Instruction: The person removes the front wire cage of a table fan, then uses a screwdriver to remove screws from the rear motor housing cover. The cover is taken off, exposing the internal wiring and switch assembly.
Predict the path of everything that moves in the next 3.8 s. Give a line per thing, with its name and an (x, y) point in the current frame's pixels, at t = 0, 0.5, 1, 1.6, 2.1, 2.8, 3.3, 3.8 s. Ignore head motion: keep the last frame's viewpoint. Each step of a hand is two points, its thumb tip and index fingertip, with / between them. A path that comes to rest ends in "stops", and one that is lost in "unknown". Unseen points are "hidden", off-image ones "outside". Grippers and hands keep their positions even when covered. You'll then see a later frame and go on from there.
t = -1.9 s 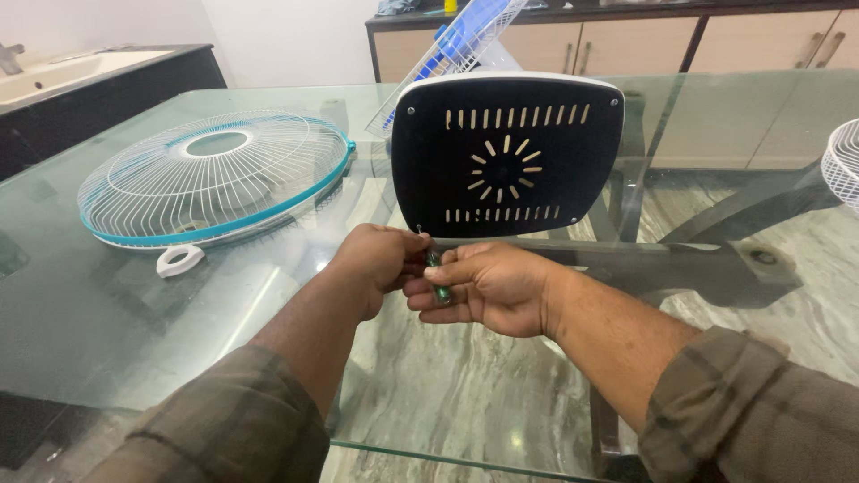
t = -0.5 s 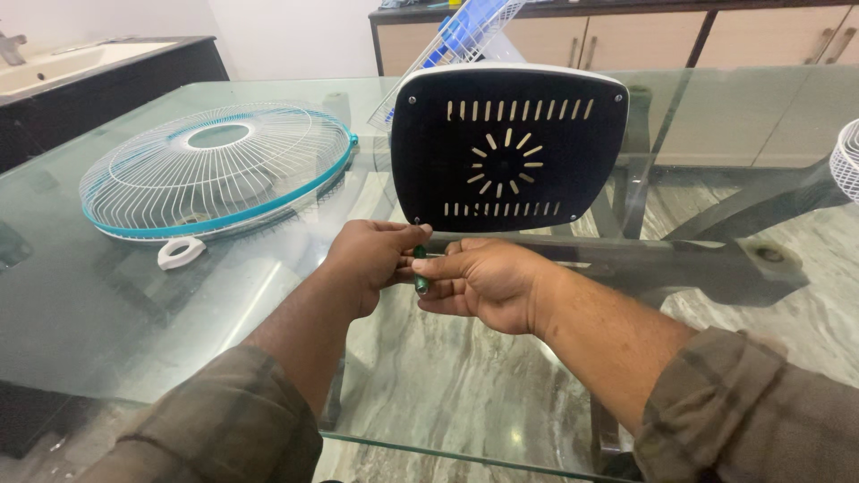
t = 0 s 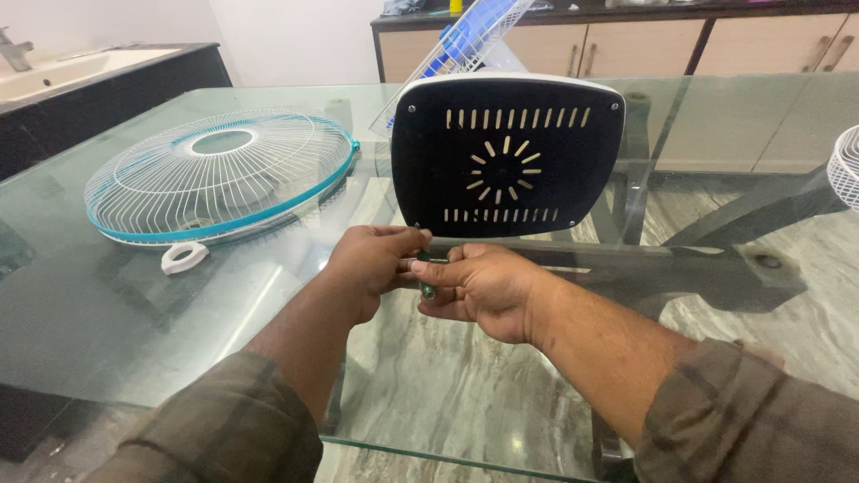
green-handled screwdriver: (424, 268) (416, 271) (435, 257) (499, 210) (626, 196) (600, 206) (585, 215) (580, 219)
left hand: (421, 235)/(423, 243) (413, 238)/(418, 230) (422, 233)/(425, 238) (417, 223)/(423, 236) (410, 226)/(417, 248) (410, 226)/(413, 240) (360, 222)/(352, 228) (322, 251)/(310, 252)
right hand: (423, 263)/(431, 274) (427, 272)/(421, 278) (416, 261)/(418, 268) (496, 255)/(496, 232) (612, 216)/(619, 222) (594, 226)/(599, 225) (581, 233)/(591, 228) (580, 238)/(586, 232)

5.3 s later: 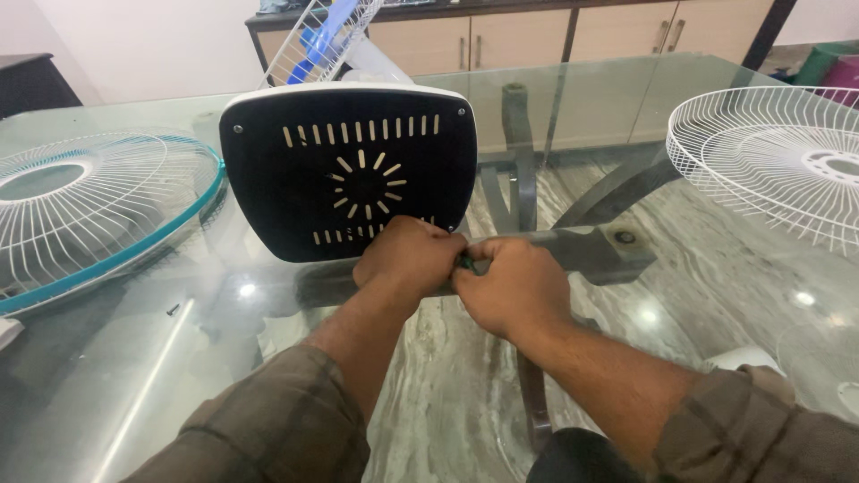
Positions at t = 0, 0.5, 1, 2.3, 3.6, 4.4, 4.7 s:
green-handled screwdriver: (464, 260) (463, 252) (469, 265) (465, 277) (464, 280) (477, 254) (482, 249)
left hand: (462, 241)/(456, 253) (467, 241)/(458, 252) (459, 246)/(446, 264) (451, 243)/(444, 255) (457, 247)/(442, 263) (290, 214)/(291, 208) (280, 219)/(304, 215)
right hand: (456, 273)/(466, 263) (461, 268)/(464, 263) (461, 282)/(465, 257) (462, 267)/(455, 275) (451, 261)/(451, 263) (465, 257)/(463, 255) (478, 235)/(474, 254)

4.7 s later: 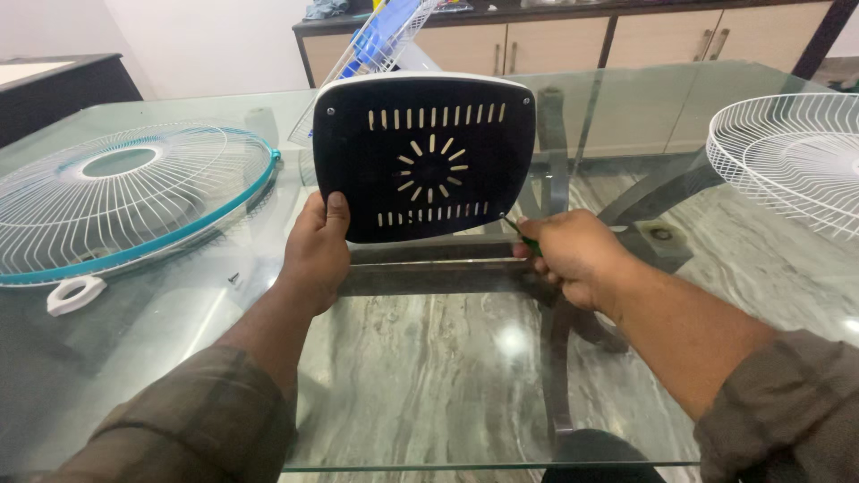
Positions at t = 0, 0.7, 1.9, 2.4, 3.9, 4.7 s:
green-handled screwdriver: (525, 239) (527, 234) (517, 218) (538, 244) (539, 190) (532, 204)
table fan body with black base: (425, 156) (433, 158) (432, 156) (435, 155) (442, 160) (445, 158)
left hand: (339, 196)/(358, 194) (346, 200)/(364, 199) (364, 237)/(330, 179) (359, 232)/(343, 181) (360, 225)/(359, 197) (365, 225)/(360, 194)
right hand: (523, 225)/(516, 243) (521, 247)/(535, 231) (522, 218)/(518, 232) (518, 227)/(518, 233) (521, 217)/(536, 222) (522, 217)/(525, 211)

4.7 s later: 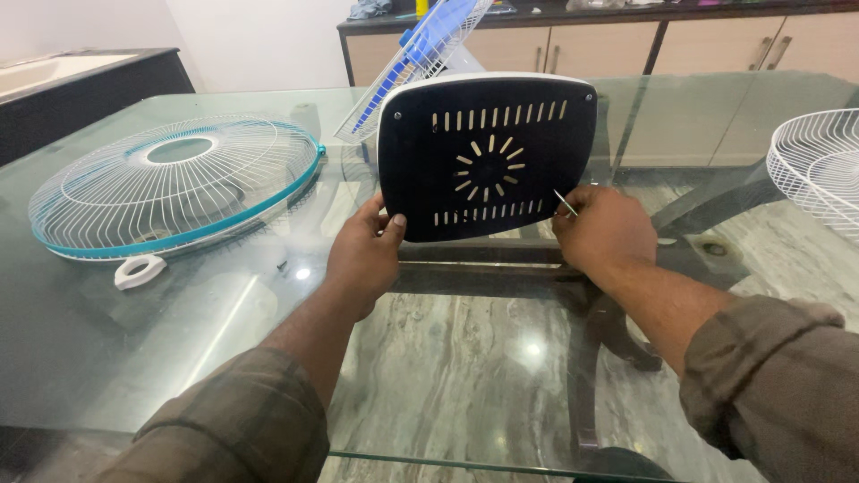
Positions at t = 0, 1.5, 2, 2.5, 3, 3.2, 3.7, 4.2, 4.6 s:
green-handled screwdriver: (569, 207) (563, 210) (515, 265) (503, 272) (510, 265) (510, 265) (514, 264) (511, 265) (511, 272)
small metal screw: hidden hidden (491, 269) (478, 270) hidden hidden hidden (273, 253) (273, 253)
left hand: (403, 216)/(400, 186) (400, 218)/(397, 188) (451, 249)/(419, 239) (474, 272)/(466, 272) (295, 225)/(289, 226) (266, 252)/(262, 250) (270, 253)/(265, 254) (244, 237)/(219, 231) (291, 246)/(271, 226)
right hand: (558, 218)/(562, 213) (552, 224)/(569, 221) (496, 269)/(498, 260) (481, 283)/(487, 271) (496, 269)/(510, 263) (496, 268)/(510, 261) (499, 268)/(512, 262) (496, 267)/(511, 262) (516, 282)/(515, 261)

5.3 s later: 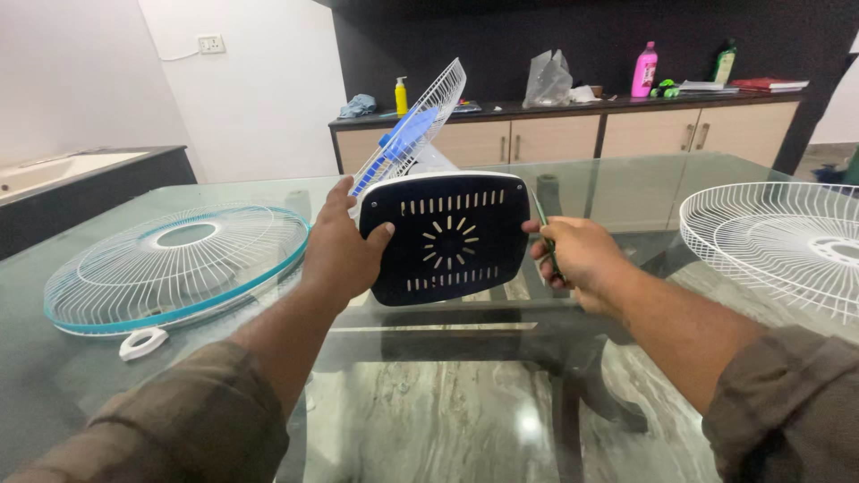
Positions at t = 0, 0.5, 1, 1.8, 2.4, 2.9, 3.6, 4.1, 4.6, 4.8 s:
green-handled screwdriver: (548, 241) (543, 229) (547, 217) (564, 195) (555, 180) (554, 176) (550, 173) (549, 179) (553, 183) (541, 177)
left hand: (387, 229)/(347, 180) (382, 226)/(374, 193) (379, 226)/(375, 191) (383, 249)/(364, 207) (398, 317)/(374, 264) stops
right hand: (545, 229)/(526, 229) (543, 217)/(523, 218) (548, 209)/(527, 210) (547, 197)/(555, 201) (537, 190)/(536, 205) (535, 197)/(539, 197) (539, 186)/(536, 202) (533, 190)/(540, 213) (534, 200)/(540, 199) (537, 187)/(537, 205)

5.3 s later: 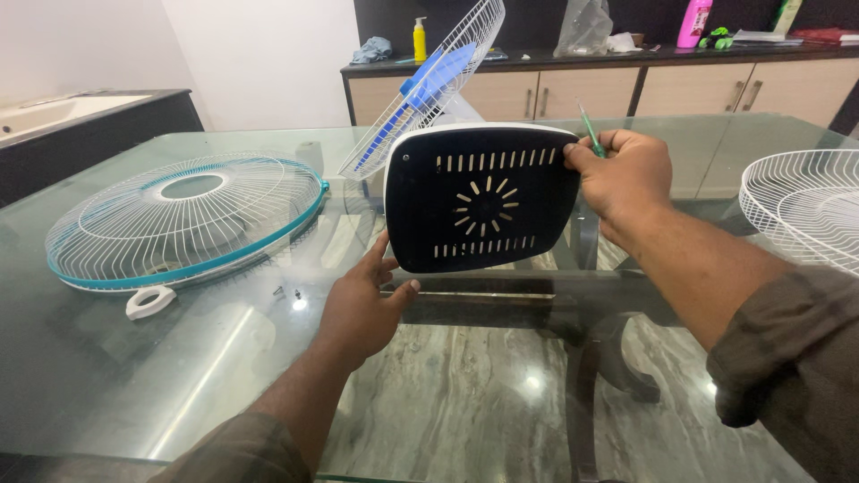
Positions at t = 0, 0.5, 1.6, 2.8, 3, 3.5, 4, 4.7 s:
green-handled screwdriver: (592, 134) (592, 135) (602, 134) (513, 270) (505, 280) (499, 282) (490, 295) (487, 299)
small metal screw: (573, 145) (575, 145) (575, 145) (492, 286) (488, 292) (481, 294) hidden hidden
left hand: (415, 286)/(385, 227) (417, 286)/(385, 226) (416, 283)/(388, 222) (407, 277)/(406, 266) (453, 283)/(452, 279) (478, 295)/(474, 300) (317, 265)/(311, 269) (271, 295)/(263, 296)
right hand: (569, 152)/(571, 151) (568, 153)/(575, 148) (565, 154)/(580, 151) (493, 291)/(508, 288) (491, 295)/(510, 294) (486, 297)/(508, 295) (478, 309)/(501, 304) (476, 311)/(499, 308)

